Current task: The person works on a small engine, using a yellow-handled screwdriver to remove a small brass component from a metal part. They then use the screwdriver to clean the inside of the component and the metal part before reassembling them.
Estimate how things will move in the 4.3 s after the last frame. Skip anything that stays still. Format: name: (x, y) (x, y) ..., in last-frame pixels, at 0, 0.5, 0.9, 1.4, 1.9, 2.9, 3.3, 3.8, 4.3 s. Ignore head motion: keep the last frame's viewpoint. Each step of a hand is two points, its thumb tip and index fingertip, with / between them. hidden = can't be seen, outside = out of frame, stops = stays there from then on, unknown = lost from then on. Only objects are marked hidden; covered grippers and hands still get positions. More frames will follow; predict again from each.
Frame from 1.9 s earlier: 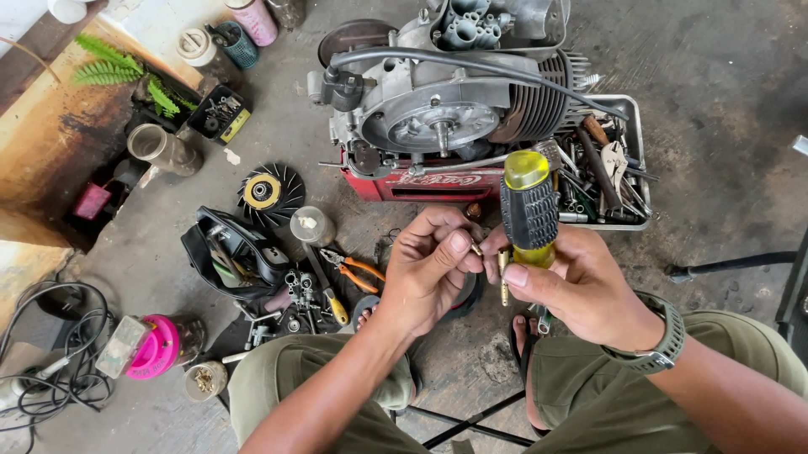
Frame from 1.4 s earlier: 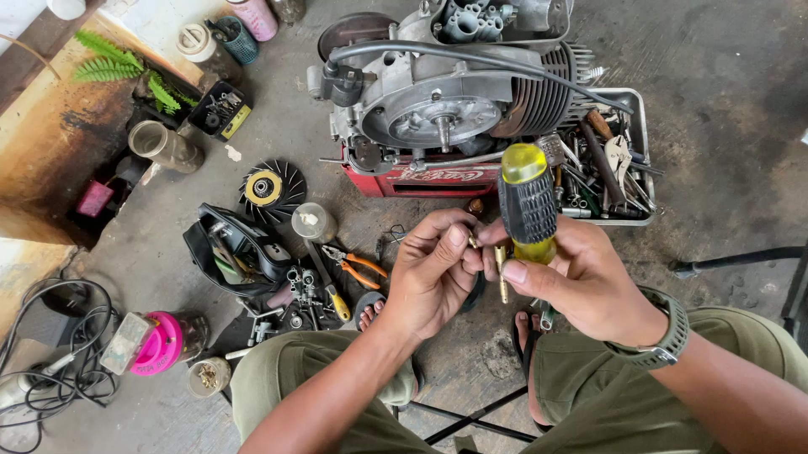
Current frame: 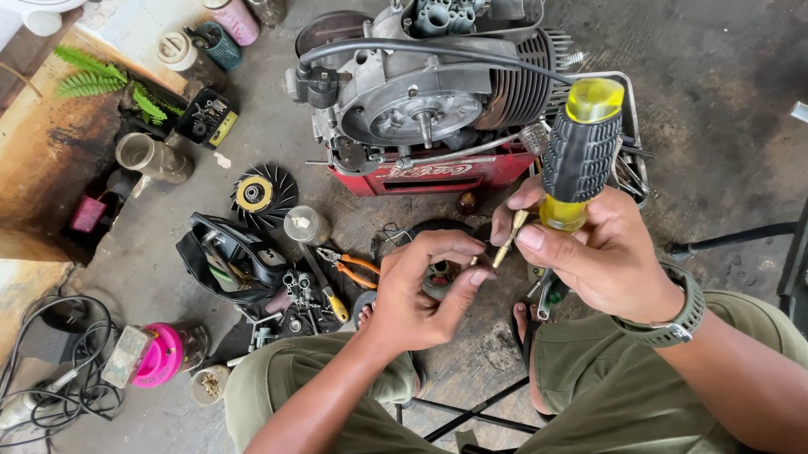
yellow and black screwdriver: (578, 164) (583, 177) (589, 181) (583, 188) (585, 188) (584, 185) (537, 184) (521, 191) (515, 196)
long brass jet tube: (509, 240) (505, 247) (503, 249) (499, 251) (498, 252) (501, 251) (487, 253) (482, 254) (480, 255)
left hand: (485, 274)/(477, 248) (487, 278)/(479, 261) (477, 277)/(472, 265) (477, 277)/(467, 265) (480, 278)/(468, 268) (479, 276)/(472, 270) stops
right hand: (527, 238)/(518, 208) (525, 241)/(523, 223) (524, 247)/(522, 231) (521, 246)/(519, 229) (523, 245)/(521, 232) (522, 243)/(521, 228) (501, 246)/(495, 230) (491, 252)/(486, 238) (485, 256)/(483, 243)

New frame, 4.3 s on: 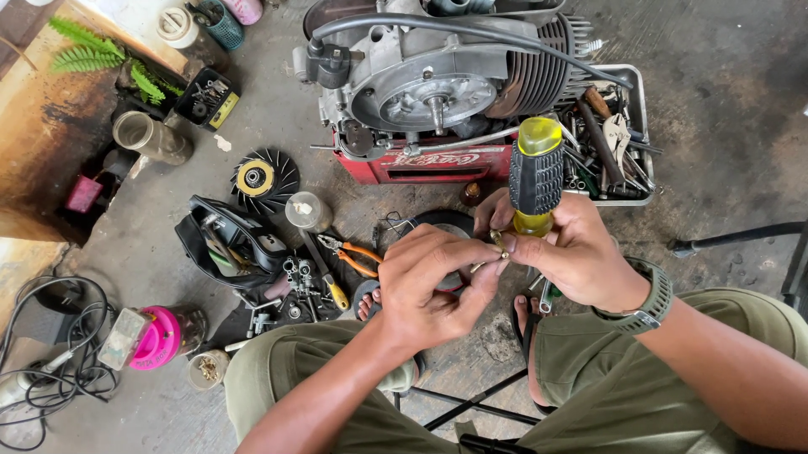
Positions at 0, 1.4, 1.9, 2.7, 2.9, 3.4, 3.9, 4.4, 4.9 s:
yellow and black screwdriver: (537, 183) (594, 196) (602, 200) (598, 169) (558, 170) (378, 190) (262, 203) (276, 244) (276, 253)
long brass jet tube: (499, 243) (505, 230) (508, 235) (511, 217) (493, 218) (317, 268) (210, 297) hidden hidden
small brass jet tip: (504, 255) (466, 240) (469, 245) hidden hidden hidden hidden hidden hidden
left hand: (499, 263)/(496, 253) (483, 246)/(475, 228) (487, 250)/(478, 233) (489, 244)/(486, 223) (477, 247)/(473, 227) (425, 272)/(420, 248) (223, 300)/(217, 288) (267, 290)/(289, 291) (291, 287)/(282, 278)
right hand: (503, 244)/(500, 231) (526, 236)/(532, 221) (530, 240)/(537, 223) (528, 220)/(529, 202) (513, 210)/(510, 199) (492, 206)/(471, 188) (251, 240)/(254, 226) (274, 257)/(270, 229) (281, 260)/(268, 238)

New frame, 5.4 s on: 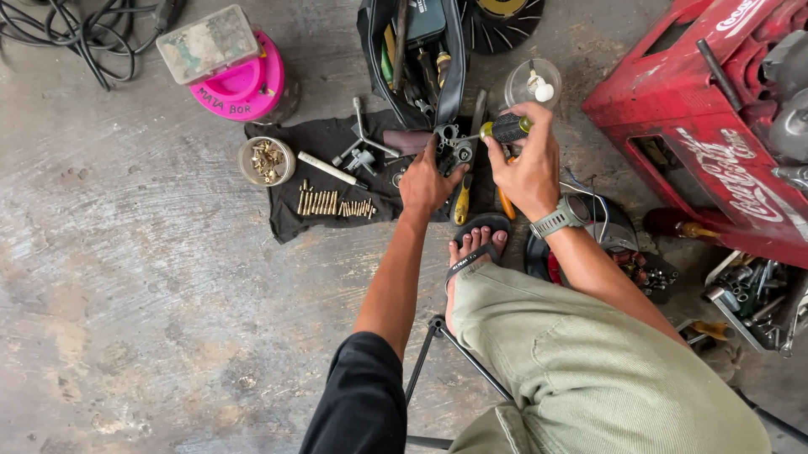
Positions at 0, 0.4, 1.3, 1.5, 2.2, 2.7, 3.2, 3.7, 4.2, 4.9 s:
yellow and black screwdriver: (502, 129) (491, 133) (486, 149) (496, 154) (484, 144) (483, 137) (481, 142) (478, 137) (485, 138) (493, 139)
left hand: (467, 167)/(434, 135) (472, 172)/(435, 136) (467, 166)/(433, 132) (467, 170)/(433, 136) (471, 169)/(436, 133) (470, 168)/(437, 133) (471, 169)/(438, 131) (453, 153)/(451, 135) (452, 151)/(450, 139) (411, 167)/(409, 156)
right hand: (491, 138)/(520, 108) (480, 141)/(504, 115) (480, 139)/(492, 131) (488, 146)/(510, 139) (484, 164)/(498, 148) (498, 154)/(492, 139) (491, 157)/(482, 131) (464, 144)/(473, 114) (484, 144)/(500, 107) (481, 138)/(506, 119)

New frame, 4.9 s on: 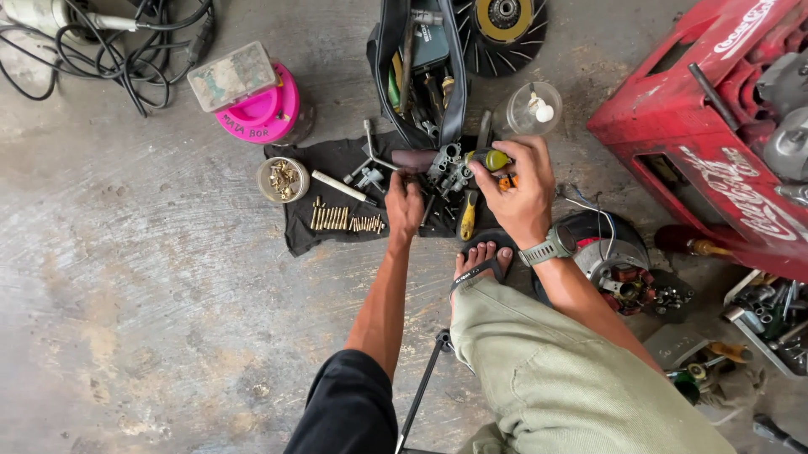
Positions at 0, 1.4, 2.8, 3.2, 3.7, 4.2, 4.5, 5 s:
grey metal carburetor body: (448, 168) outside outside outside outside outside outside outside
left hand: (418, 185)/(416, 174) outside outside outside outside outside outside outside

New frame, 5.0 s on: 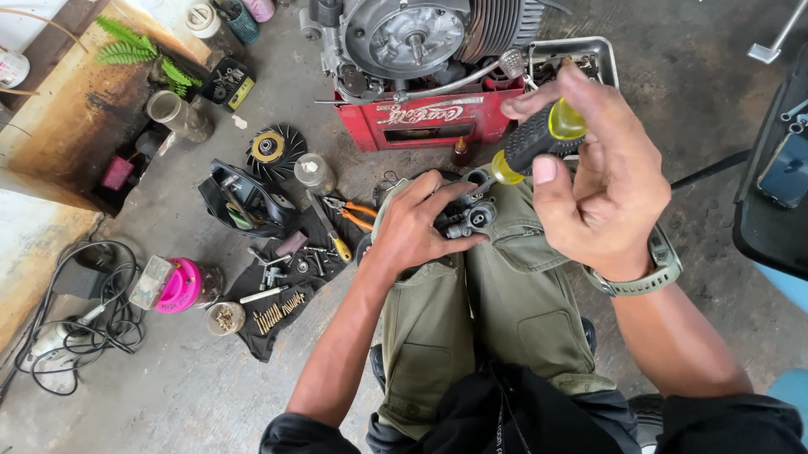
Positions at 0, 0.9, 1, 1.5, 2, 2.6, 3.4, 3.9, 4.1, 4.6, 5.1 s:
yellow and black screwdriver: (533, 143) (539, 146) (535, 150) (546, 169) hidden hidden hidden (516, 189) (521, 191) (537, 202) (545, 221)
grey metal carburetor body: (468, 206) (470, 205) (467, 206) (466, 206) (462, 208) (462, 210) (460, 213) (463, 209) (464, 211) (475, 218) (469, 225)
short brass jet: hidden hidden hidden hidden hidden hidden hidden (479, 190) (485, 195) (499, 206) (499, 220)
left hand: (486, 242)/(473, 184) (486, 238)/(473, 183) (486, 237)/(473, 182) (485, 240)/(464, 174) (478, 241)/(462, 177) (479, 241)/(464, 177) (478, 242)/(463, 177) (479, 242)/(463, 178) (480, 246)/(464, 179) (485, 257)/(472, 190) (476, 268)/(458, 197)
right hand: (537, 160)/(571, 87) (529, 167)/(583, 83) (508, 170)/(565, 89) (507, 172)/(514, 156) (484, 201)/(481, 199) (487, 199)/(473, 197) (484, 201)/(481, 196) (495, 191)/(489, 187) (498, 195)/(485, 189) (506, 209)/(500, 197) (506, 225)/(501, 218)

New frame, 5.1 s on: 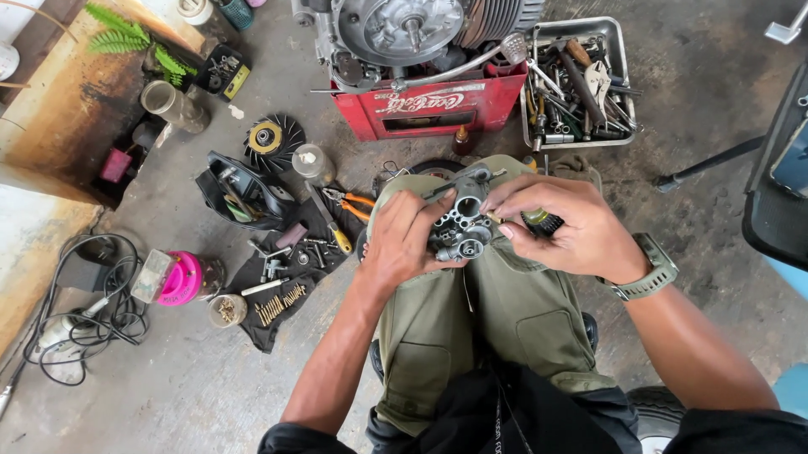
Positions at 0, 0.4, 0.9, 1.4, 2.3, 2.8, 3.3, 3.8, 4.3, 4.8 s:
yellow and black screwdriver: (542, 219) (541, 219) (554, 157) (577, 147) (517, 141) (507, 165) (499, 224) hidden hidden hidden
grey metal carburetor body: (462, 224) (457, 225) (481, 191) (513, 168) (463, 185) (465, 202) (449, 200) stops
left hand: (471, 266)/(453, 192) (474, 267)/(451, 193) (512, 221)/(457, 174) (431, 141)/(490, 153) (432, 161)/(443, 176) (412, 155)/(435, 160) (362, 170)/(417, 160) (361, 174)/(411, 159) (365, 177)/(408, 157) (374, 178)/(408, 157)
right hand: (502, 223)/(496, 216) (503, 219)/(499, 212) (535, 147)/(538, 146) (548, 128)/(556, 119) (492, 137)/(497, 123) (493, 159)/(503, 153) (478, 209)/(470, 206) (447, 231)/(440, 234) (445, 228)/(440, 228) (451, 218)/(442, 222)

